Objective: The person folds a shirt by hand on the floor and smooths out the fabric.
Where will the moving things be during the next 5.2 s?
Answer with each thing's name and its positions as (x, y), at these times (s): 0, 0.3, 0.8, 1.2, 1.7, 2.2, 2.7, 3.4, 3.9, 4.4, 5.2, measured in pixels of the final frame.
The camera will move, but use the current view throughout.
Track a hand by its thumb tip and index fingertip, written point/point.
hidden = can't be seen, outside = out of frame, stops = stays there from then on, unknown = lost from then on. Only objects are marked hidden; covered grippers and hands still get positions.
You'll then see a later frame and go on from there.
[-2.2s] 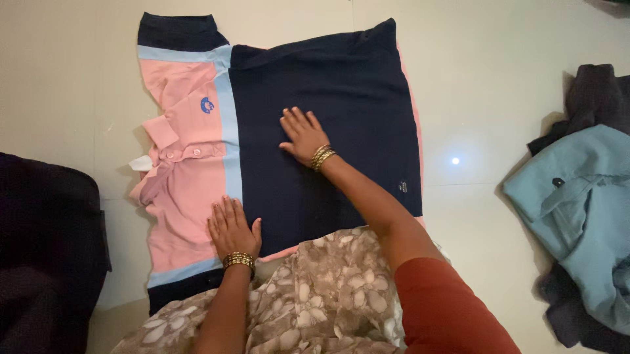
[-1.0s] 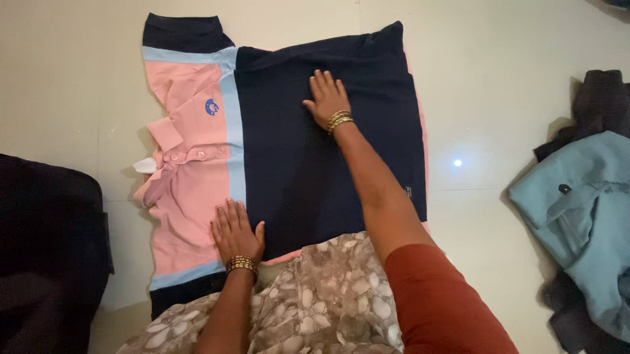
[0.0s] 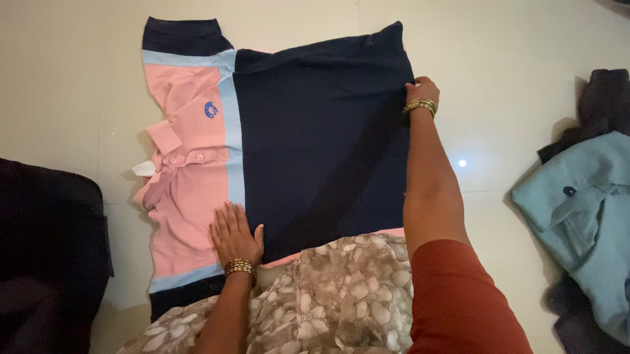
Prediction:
right hand: (408, 85)/(417, 82) (407, 85)/(413, 83) (409, 84)/(416, 81) (409, 84)/(412, 83) (395, 73)/(400, 67) (313, 115)/(320, 93) (362, 108)/(380, 88) (341, 118)/(360, 96) (344, 129)/(363, 108) (365, 112)/(387, 97) (282, 155)/(296, 128)

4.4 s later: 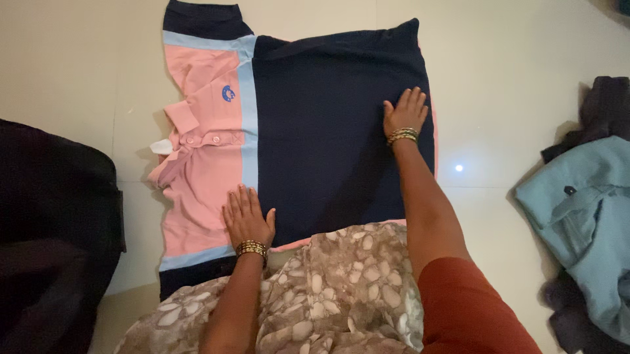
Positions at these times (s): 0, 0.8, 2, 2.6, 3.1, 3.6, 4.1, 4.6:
pink and navy polo shirt: (304, 143) (304, 143) (304, 143) (304, 143) (299, 143) (291, 150) (289, 151) (300, 139)
left hand: (272, 209)/(249, 187) (274, 208)/(251, 186) (282, 223)/(266, 198) (242, 231)/(207, 220) (176, 214)/(175, 213) (157, 218)/(156, 217) (162, 238)/(158, 238) (171, 193)/(169, 193)
right hand: (382, 104)/(404, 90) (296, 142)/(312, 115) (284, 218)/(283, 192) (279, 233)/(290, 200) (270, 261)/(277, 214) stops

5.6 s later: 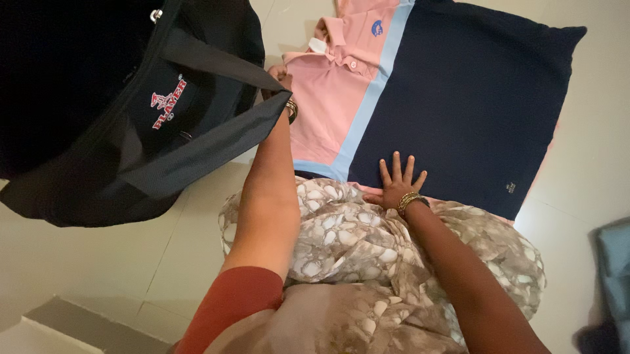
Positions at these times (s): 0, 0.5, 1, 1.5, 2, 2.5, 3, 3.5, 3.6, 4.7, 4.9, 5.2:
left hand: (288, 85)/(284, 88) (287, 85)/(283, 89) (283, 92)/(280, 98) (284, 86)/(280, 93) (312, 83)/(305, 86) (372, 156)/(376, 128) (348, 139)/(351, 109) (340, 119)/(331, 89) (364, 146)/(367, 116) (340, 110)/(328, 78) (352, 124)/(346, 92) (377, 153)/(380, 121)
right hand: (362, 198)/(381, 162) (362, 198)/(381, 162) (362, 198)/(382, 161) (363, 198)/(381, 160) (363, 197)/(381, 159) (372, 166)/(385, 145) (369, 162)/(384, 138) (368, 161)/(383, 137) (370, 161)/(384, 137) (371, 161)/(386, 138) (372, 162)/(387, 138) (378, 160)/(397, 138)

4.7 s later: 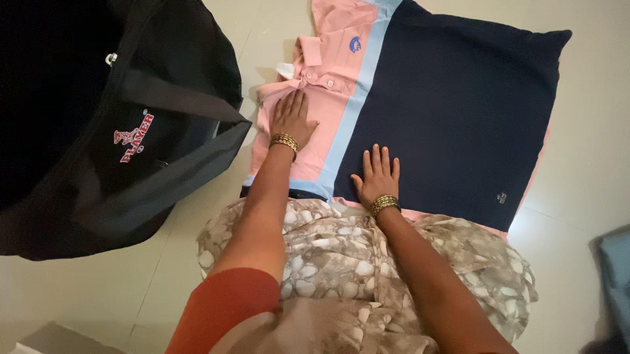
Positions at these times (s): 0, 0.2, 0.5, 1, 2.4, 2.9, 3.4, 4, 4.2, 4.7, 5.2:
pink and navy polo shirt: (406, 113) (406, 113) (406, 113) (406, 113) (393, 119) (393, 120) (396, 115) (398, 115) (401, 119) (412, 115) (417, 120)
left hand: (320, 125)/(307, 94) (334, 138)/(325, 107) (360, 166)/(361, 134) (361, 176)/(348, 146) (374, 207)/(367, 174) (384, 209)/(386, 191) (385, 211)/(389, 199) (402, 260)/(410, 251) (398, 276)/(407, 268) (403, 269)/(409, 257) (393, 283)/(391, 271)
right hand: (353, 175)/(367, 151) (355, 175)/(369, 151) (361, 173)/(379, 150) (427, 167)/(455, 164) (489, 218)/(503, 223) (488, 220)/(498, 227) (497, 227)/(501, 227) (514, 223)/(517, 228) (516, 226)/(519, 230) (501, 225)/(510, 232) (504, 219)/(515, 225)

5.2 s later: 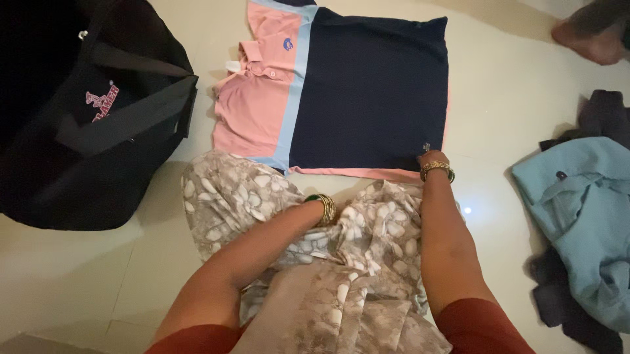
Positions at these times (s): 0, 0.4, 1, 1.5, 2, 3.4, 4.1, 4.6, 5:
pink and navy polo shirt: (339, 93) (329, 92) (332, 91) (327, 88) stops
left hand: (339, 218)/(338, 212) (321, 172)/(315, 168) (301, 163)/(298, 163) (307, 164)/(291, 135) stops
right hand: (418, 153)/(427, 157) (429, 162)/(433, 165) (429, 164)/(439, 162) (350, 154)/(359, 131) (394, 137)/(417, 129) (356, 118)/(372, 102) (371, 109)/(390, 96) (404, 113)/(425, 105) (414, 113)/(436, 109)

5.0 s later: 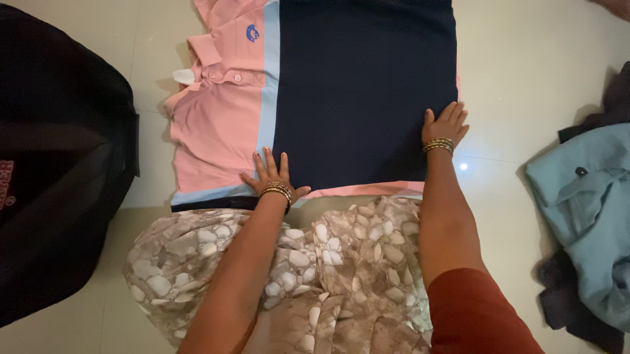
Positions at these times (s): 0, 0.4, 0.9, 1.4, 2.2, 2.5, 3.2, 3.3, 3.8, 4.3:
left hand: (310, 191)/(283, 152) (309, 189)/(281, 151) (313, 187)/(284, 147) (238, 145)/(227, 133) (201, 193)/(192, 189) (214, 158)/(212, 155) (200, 136)/(197, 136) (196, 137)/(200, 134) (215, 138)/(220, 142) (207, 134)/(205, 131)
right hand: (428, 109)/(454, 101) (306, 135)/(316, 105) (364, 115)/(388, 97) (377, 144)/(393, 128) (269, 199)/(261, 191) (265, 191)/(255, 184) (240, 189)/(218, 176) (241, 190)/(221, 181) (238, 157)/(235, 154) (255, 169)/(258, 152)

